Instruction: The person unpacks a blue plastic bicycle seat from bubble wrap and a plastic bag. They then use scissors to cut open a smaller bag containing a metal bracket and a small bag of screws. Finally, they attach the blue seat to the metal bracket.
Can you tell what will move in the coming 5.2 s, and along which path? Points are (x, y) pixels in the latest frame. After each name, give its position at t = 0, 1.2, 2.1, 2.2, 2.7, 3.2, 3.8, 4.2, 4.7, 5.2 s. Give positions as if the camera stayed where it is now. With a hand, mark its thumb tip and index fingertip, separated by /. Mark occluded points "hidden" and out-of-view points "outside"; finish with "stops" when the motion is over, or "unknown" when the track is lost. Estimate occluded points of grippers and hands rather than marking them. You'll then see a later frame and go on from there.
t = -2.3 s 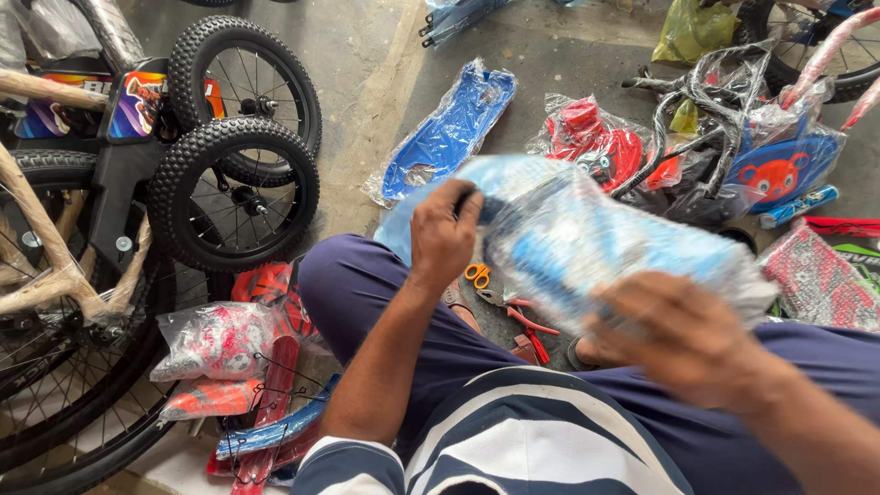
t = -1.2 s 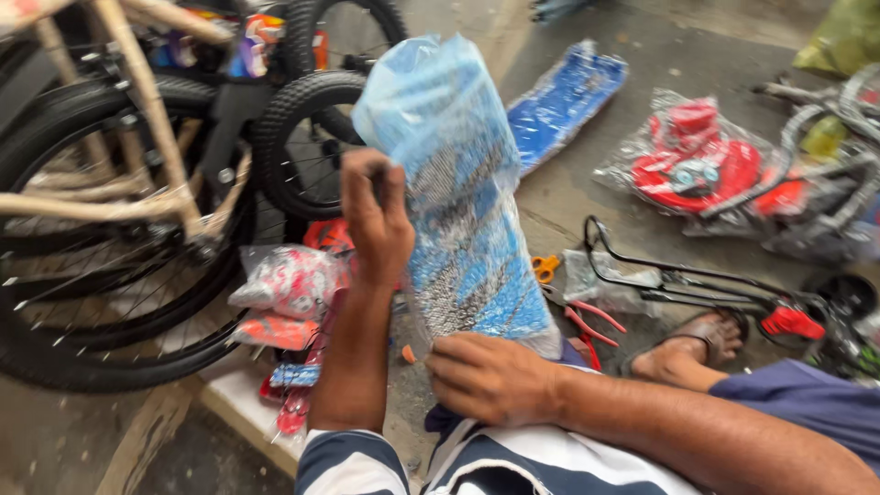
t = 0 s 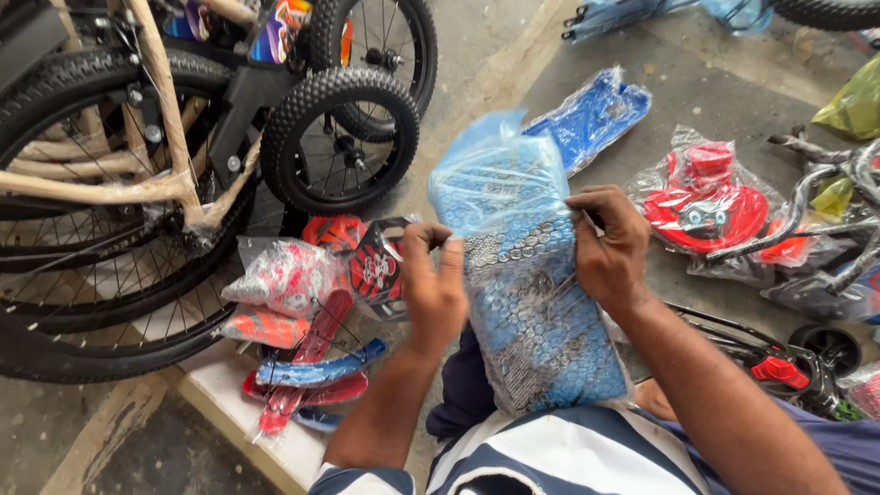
bubble-wrapped blue bicycle seat: (529, 282) (534, 290) (531, 271) (533, 271) (539, 279) (539, 283) (536, 280) (537, 278) (688, 283) (780, 275)
light blue plastic bag: (498, 176) (522, 169) (520, 170) (523, 161) (539, 154) (538, 168) (528, 183) (529, 207) (658, 235) (787, 258)
left hand: (455, 240)/(446, 236) (477, 226)/(462, 205) (495, 230)/(467, 183) (495, 229)/(468, 184) (470, 234)/(471, 230) (472, 241)/(467, 235) (471, 289)/(462, 280) (481, 355)/(478, 342) (595, 234)/(588, 220) (697, 229)/(692, 192)
right hand: (578, 210)/(576, 200) (577, 203)/(577, 201) (569, 226)/(583, 198) (572, 227)/(581, 204) (601, 240)/(602, 234) (605, 254)/(602, 245) (603, 302)/(605, 292) (617, 358)/(616, 341) (734, 309)/(749, 288) (852, 295)/(878, 279)

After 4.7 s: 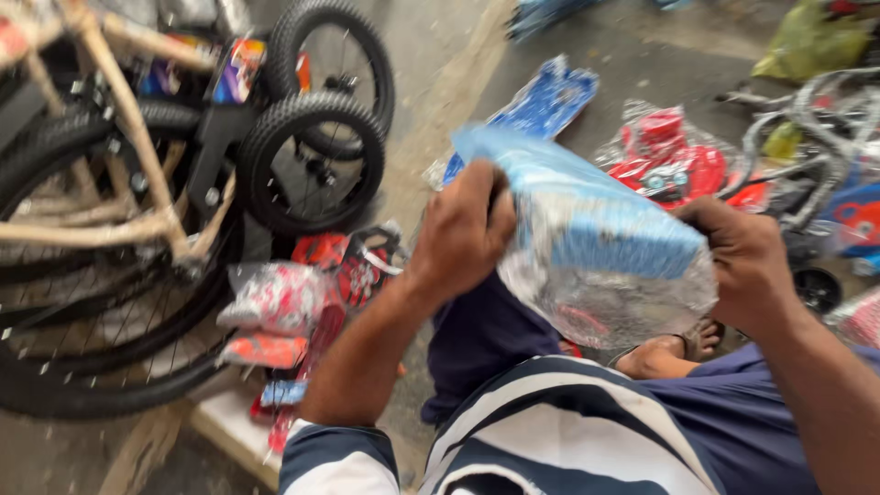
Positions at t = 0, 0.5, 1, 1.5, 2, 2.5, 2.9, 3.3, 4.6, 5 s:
bubble-wrapped blue bicycle seat: (605, 234) (688, 213) (662, 207) (650, 205) (658, 210) (677, 216) (661, 233) (657, 231) (678, 206) (674, 211)
light blue plastic bag: (571, 193) (692, 195) (658, 202) (651, 201) (658, 210) (678, 215) (663, 228) (662, 226) (679, 204) (678, 207)
left hand: (505, 197)/(497, 186) (603, 180)/(593, 146) (579, 152)/(576, 136) (571, 189)/(567, 189) (580, 221)/(570, 200) (653, 221)/(658, 169) (662, 225)/(644, 201) (665, 216)/(648, 220) (610, 159)/(604, 166) (615, 190)/(609, 165)
right hand: (660, 255)/(670, 232) (759, 221)/(781, 203) (750, 224)/(779, 210) (754, 216)/(729, 198) (715, 227)/(735, 205) (723, 215)/(744, 202) (672, 233)/(677, 212) (686, 229)/(685, 213) (739, 230)/(751, 213) (763, 224)/(795, 192)

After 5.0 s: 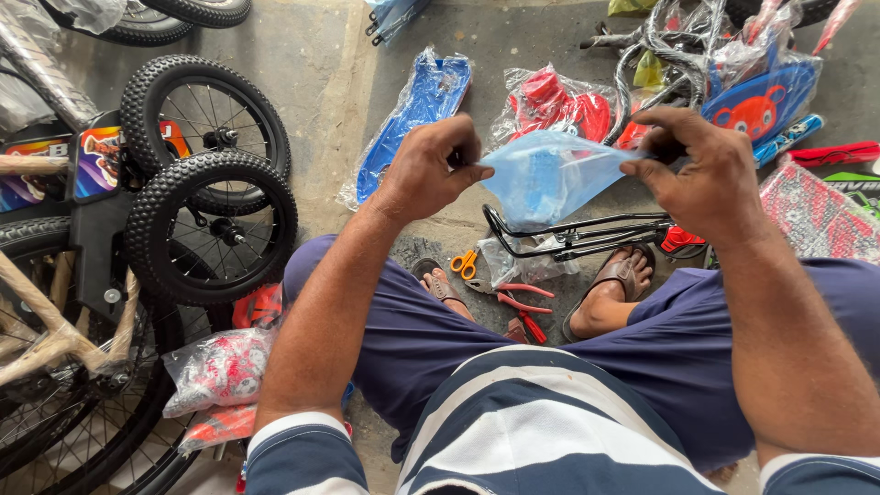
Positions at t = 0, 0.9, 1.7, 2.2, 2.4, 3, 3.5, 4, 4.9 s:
bubble-wrapped blue bicycle seat: (547, 179) (543, 210) (536, 196) (541, 196) (542, 198) (536, 190) (529, 187) (514, 178) (516, 182)
light blue plastic bag: (550, 175) (543, 203) (536, 196) (541, 193) (542, 195) (536, 190) (529, 187) (514, 178) (516, 182)
left hand: (490, 176)/(477, 153) (532, 193)/(547, 178) (551, 209)/(539, 207) (545, 219)/(539, 216) (538, 208)/(527, 207) (531, 201)/(524, 203) (522, 194)/(520, 184) (531, 207)/(535, 193) (540, 208)/(540, 193)
right hand: (626, 167)/(643, 129) (571, 197)/(566, 184) (560, 192)/(559, 189) (554, 193)/(549, 177) (549, 232)/(549, 191) (551, 207)/(560, 201) (565, 200)/(554, 187) (542, 186)/(536, 187) (548, 205)/(546, 201)

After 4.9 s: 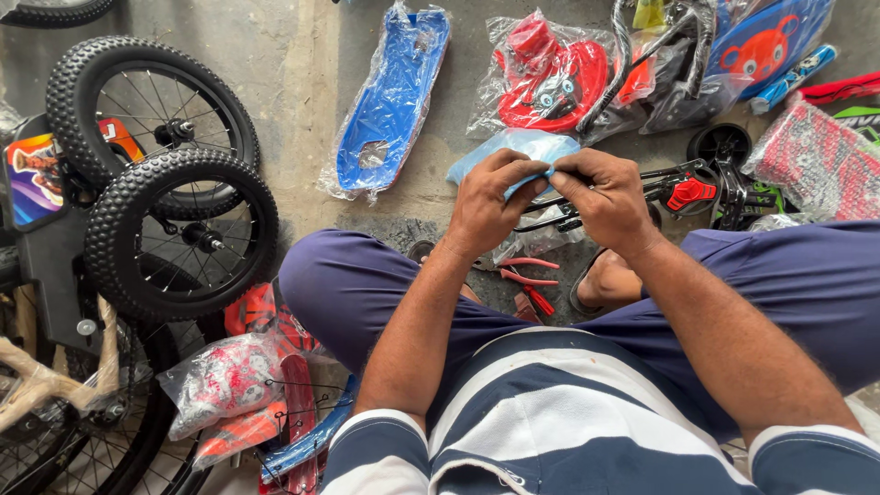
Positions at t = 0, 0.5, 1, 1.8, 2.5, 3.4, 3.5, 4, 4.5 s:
left hand: (546, 182)/(546, 165) (542, 191)/(546, 176) (541, 189)/(544, 174) (539, 186)/(537, 174) (538, 187)/(542, 173) (536, 198)/(533, 190) (538, 197)/(535, 189) (545, 194)/(546, 184) (523, 190)/(517, 187)
right hand: (554, 177)/(551, 172) (553, 183)/(552, 170) (551, 190)/(544, 188) (551, 187)/(550, 175) (558, 180)/(549, 178) (549, 195)/(549, 187) (550, 196)/(552, 188) (557, 192)/(552, 192) (552, 188)/(559, 183)

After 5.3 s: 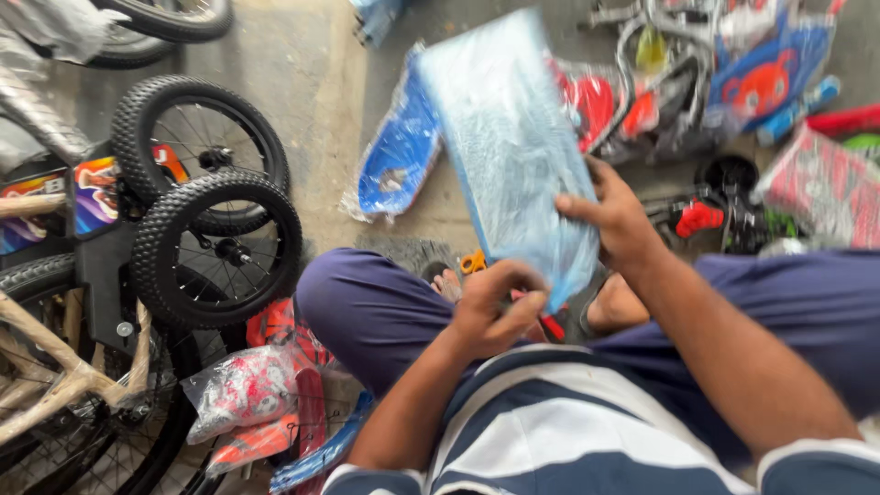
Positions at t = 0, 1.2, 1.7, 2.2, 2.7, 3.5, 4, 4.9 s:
bubble-wrapped blue bicycle seat: (509, 151) (362, 160) (384, 287) (391, 314) (391, 311) (398, 302) (391, 301) (400, 304)
light blue plastic bag: (512, 158) (358, 168) (384, 287) (391, 314) (391, 311) (398, 302) (391, 301) (400, 304)
left hand: (532, 300)/(535, 293) (349, 297)/(309, 254) (443, 336)/(416, 309) (406, 295)/(366, 252) (388, 271)/(376, 241) (384, 268)/(374, 236) (385, 276)/(373, 252) (401, 291)/(367, 246)
right hand: (565, 202)/(565, 160) (515, 220)/(493, 189) (450, 267)/(429, 256) (409, 288)/(389, 261) (401, 267)/(386, 255) (394, 246)/(392, 239) (394, 269)/(385, 246) (404, 276)/(382, 268)

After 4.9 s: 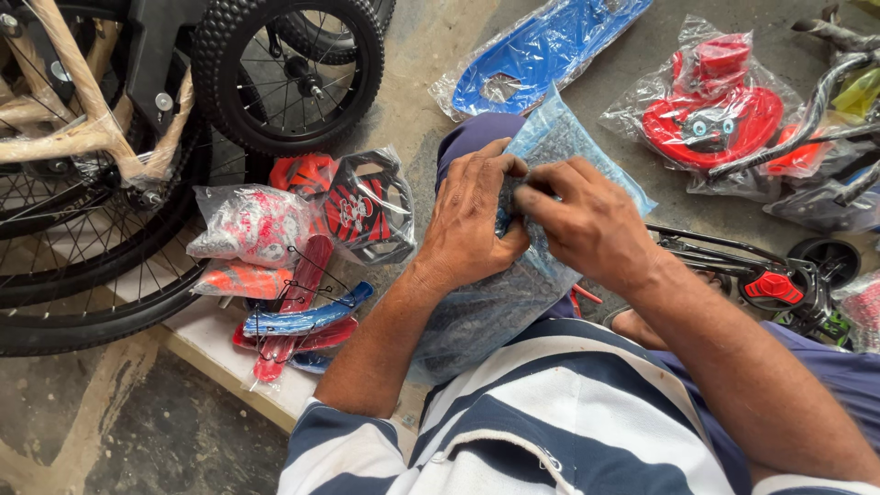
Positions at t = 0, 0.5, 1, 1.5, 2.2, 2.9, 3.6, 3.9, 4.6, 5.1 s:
bubble-wrapped blue bicycle seat: (516, 241) (519, 239) (518, 237) (511, 236) (477, 198) (476, 202) (470, 196) (469, 195) (470, 198) (474, 200)
light blue plastic bag: (516, 241) (519, 239) (518, 237) (511, 236) (477, 198) (476, 202) (470, 196) (469, 195) (470, 198) (474, 200)
left hand: (517, 227)/(517, 160) (517, 227)/(517, 160) (518, 225)/(516, 166) (507, 227)/(460, 146) (523, 222)/(469, 132) (513, 214)/(480, 136) (517, 219)/(517, 207) (513, 221)/(516, 194) (511, 236)/(521, 194) (510, 238)/(523, 196)
right hand: (537, 215)/(521, 194) (541, 221)/(518, 204) (555, 197)/(547, 190) (574, 253)/(562, 222) (541, 219)/(533, 205) (530, 198)/(532, 180) (524, 222)/(539, 202) (529, 222)/(540, 199) (528, 229)/(536, 205) (537, 226)/(534, 206)

